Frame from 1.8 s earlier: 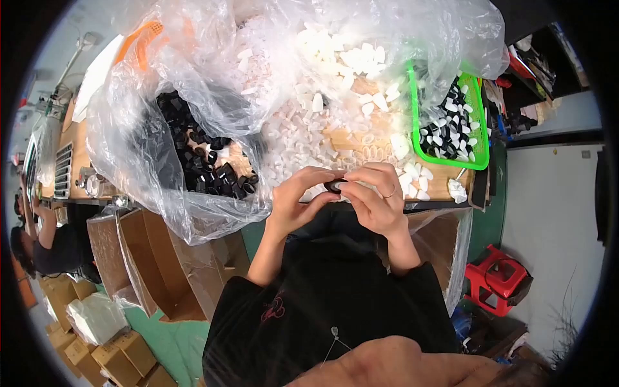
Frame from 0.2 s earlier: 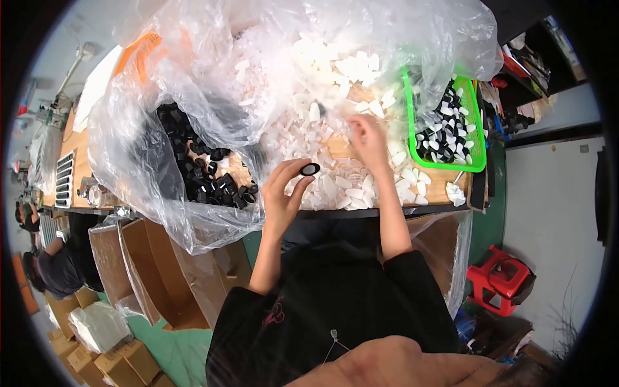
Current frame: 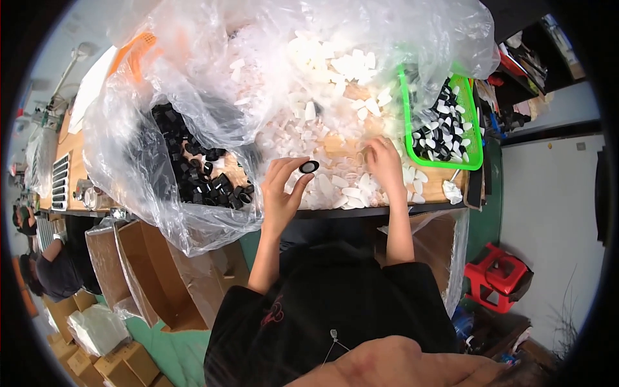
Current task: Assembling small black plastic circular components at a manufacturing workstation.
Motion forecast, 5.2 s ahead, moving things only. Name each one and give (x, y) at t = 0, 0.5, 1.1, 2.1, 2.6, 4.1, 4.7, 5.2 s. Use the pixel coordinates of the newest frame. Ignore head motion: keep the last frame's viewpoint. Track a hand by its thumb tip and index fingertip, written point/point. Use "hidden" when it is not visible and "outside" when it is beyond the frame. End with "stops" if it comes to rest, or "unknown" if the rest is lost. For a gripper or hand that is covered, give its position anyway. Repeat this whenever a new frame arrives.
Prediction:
black plastic oval ring: (309, 166) (319, 166) (319, 173) hidden hidden hidden hidden hidden
black plastic oval ring: hidden hidden hidden hidden (287, 161) (316, 168) (324, 170) (324, 166)
left hand: (309, 174)/(306, 158) (319, 176)/(318, 158) (324, 177)/(325, 161) (227, 182)/(225, 176) (287, 169)/(275, 152) (311, 171)/(312, 154) (315, 177)/(312, 176) (309, 175)/(311, 173)
right hand: (369, 149)/(368, 144) (354, 153)/(353, 146) (327, 180)/(324, 171) (435, 143)/(439, 134) (368, 118)/(364, 108) (318, 178)/(325, 162) (324, 183)/(331, 169) (325, 180)/(330, 169)

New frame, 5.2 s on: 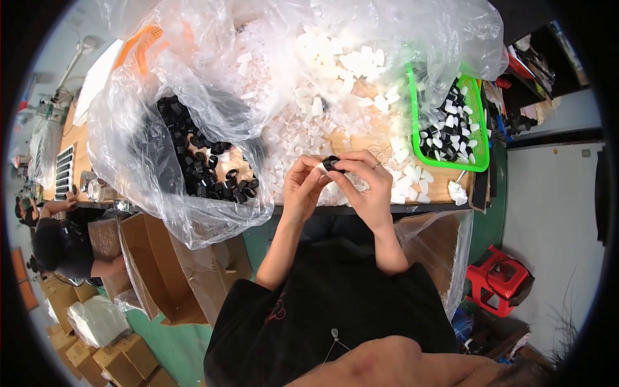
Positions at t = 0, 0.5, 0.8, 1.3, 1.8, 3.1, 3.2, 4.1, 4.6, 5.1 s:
black plastic oval ring: (331, 163) (330, 165) (336, 162) (343, 155) (294, 168) (326, 161) (326, 162) (295, 164) (293, 169) (304, 171)
white tapered insert: (322, 167) (323, 169) (329, 168) (331, 165) (293, 169) (327, 161) (327, 162) (296, 165) (293, 170) (304, 172)
left hand: (315, 171)/(317, 169) (319, 168)/(323, 164) (321, 167)/(323, 169) (315, 159)/(330, 159) (294, 170)/(298, 157) (326, 171)/(323, 153) (327, 171)/(323, 153) (301, 171)/(294, 157) (297, 176)/(291, 163) (306, 178)/(301, 165)
right hand: (332, 176)/(337, 166) (330, 178)/(336, 167) (336, 175)/(344, 163) (347, 162)/(355, 154) (343, 152)/(343, 148) (334, 167)/(336, 162) (335, 167)/(337, 161) (337, 126)/(332, 125) (369, 91)/(363, 87) (383, 152)/(381, 148)

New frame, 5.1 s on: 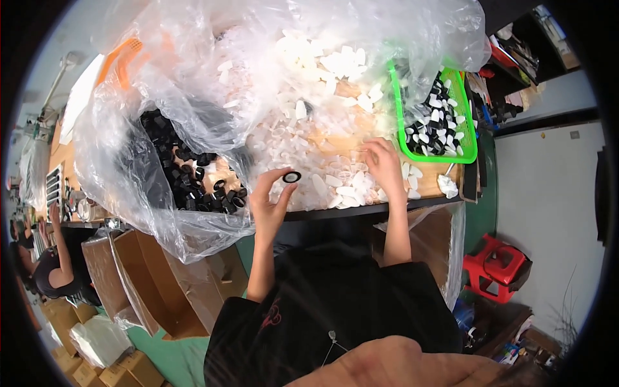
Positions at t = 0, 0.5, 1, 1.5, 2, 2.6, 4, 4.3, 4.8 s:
black plastic oval ring: (291, 177) (315, 172) (322, 179) hidden hidden hidden hidden hidden hidden
black plastic oval ring: hidden hidden hidden hidden hidden hidden (283, 173) (300, 169) (305, 167)
left hand: (294, 184)/(288, 171) (321, 179)/(318, 162) (316, 180)/(318, 173) (219, 352)/(249, 344) (209, 336)/(234, 334) (167, 329)/(187, 328) (280, 177)/(276, 159) (295, 176)/(294, 161) (298, 174)/(300, 157)
right hand: (370, 151)/(367, 148) (326, 179)/(323, 173) (320, 184)/(319, 171) (440, 123)/(451, 110) (373, 122)/(370, 110) (354, 116)/(351, 106) (357, 149)/(356, 146) (352, 151)/(352, 149) (355, 133)/(351, 125)

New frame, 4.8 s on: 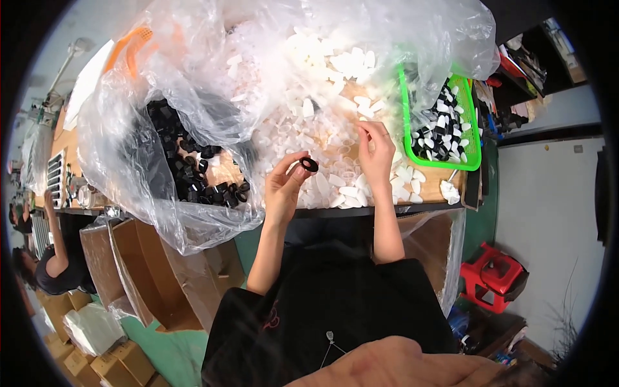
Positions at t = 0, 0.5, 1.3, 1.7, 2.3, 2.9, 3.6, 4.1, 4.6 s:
black plastic oval ring: (309, 164) (313, 160) (320, 162) (326, 163) (330, 162) (329, 162) (329, 168) (333, 164) (315, 187)
white tapered insert: hidden (347, 134) (330, 167) (316, 164) (320, 167) (316, 166) (330, 169) (323, 169) (315, 187)
left hand: (302, 170)/(304, 154) (305, 164)/(307, 151) (314, 165)/(317, 153) (307, 162)/(307, 154) (309, 169)/(309, 172) (318, 168)/(321, 167) (319, 172)/(322, 157) (311, 167)/(318, 172) (312, 190)/(314, 180)
right hand: (360, 133)/(357, 125) (355, 138)/(355, 128) (321, 170)/(329, 156) (324, 172)/(336, 161) (332, 170)/(333, 162) (332, 170)/(332, 163) (328, 175)/(337, 165) (334, 170)/(334, 163) (338, 177)/(339, 169)

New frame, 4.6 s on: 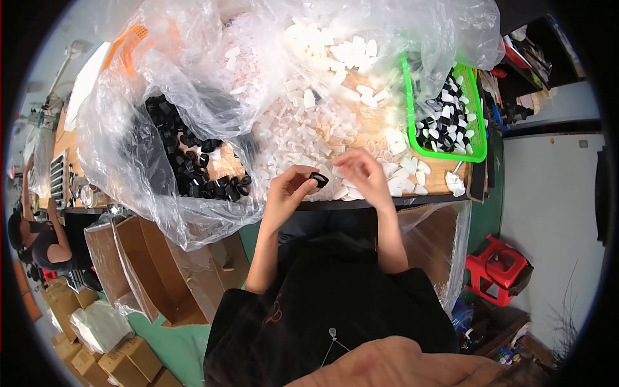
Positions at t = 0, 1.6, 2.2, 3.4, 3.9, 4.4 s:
black plastic oval ring: (318, 179) (322, 157) (312, 157) (330, 174) (381, 161) hidden
white tapered insert: (318, 179) (324, 158) (312, 158) hidden hidden hidden
left hand: (315, 182)/(317, 172) (323, 167)/(321, 149) (313, 167)/(307, 151) (325, 177)/(326, 167) (274, 155)/(266, 140) (229, 156)/(223, 151)
right hand: (342, 169)/(343, 160) (336, 161)/(336, 156) (363, 145)/(360, 141) (330, 180)/(329, 167) (389, 168)/(390, 159) (396, 134)/(398, 122)

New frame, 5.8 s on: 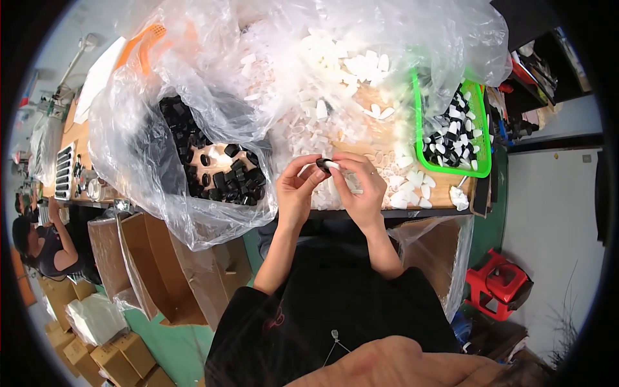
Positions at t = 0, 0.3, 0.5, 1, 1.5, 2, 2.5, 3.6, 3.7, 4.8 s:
black plastic oval ring: (324, 164) (324, 170) (326, 173) (324, 177) (324, 177) (337, 167) (314, 177) (324, 178) stops
white tapered insert: (333, 165) (331, 170) (330, 174) (328, 176) (317, 180) (327, 176) (315, 177) hidden hidden hidden
left hand: (319, 173)/(317, 156) (314, 171)/(309, 157) (312, 170)/(305, 157) (313, 177)/(314, 176) (308, 179)/(310, 181) (324, 183)/(330, 182) (314, 186)/(313, 171) (327, 188)/(323, 169) (327, 188)/(323, 169) (321, 185)/(323, 174)
right hand: (334, 169)/(339, 163) (323, 178)/(333, 163) (324, 181)/(337, 166) (324, 187)/(330, 175) (325, 188)/(329, 177) (340, 175)/(341, 170) (346, 155)/(344, 150) (333, 181)/(330, 176) (333, 182)/(329, 176) (328, 186)/(330, 176)

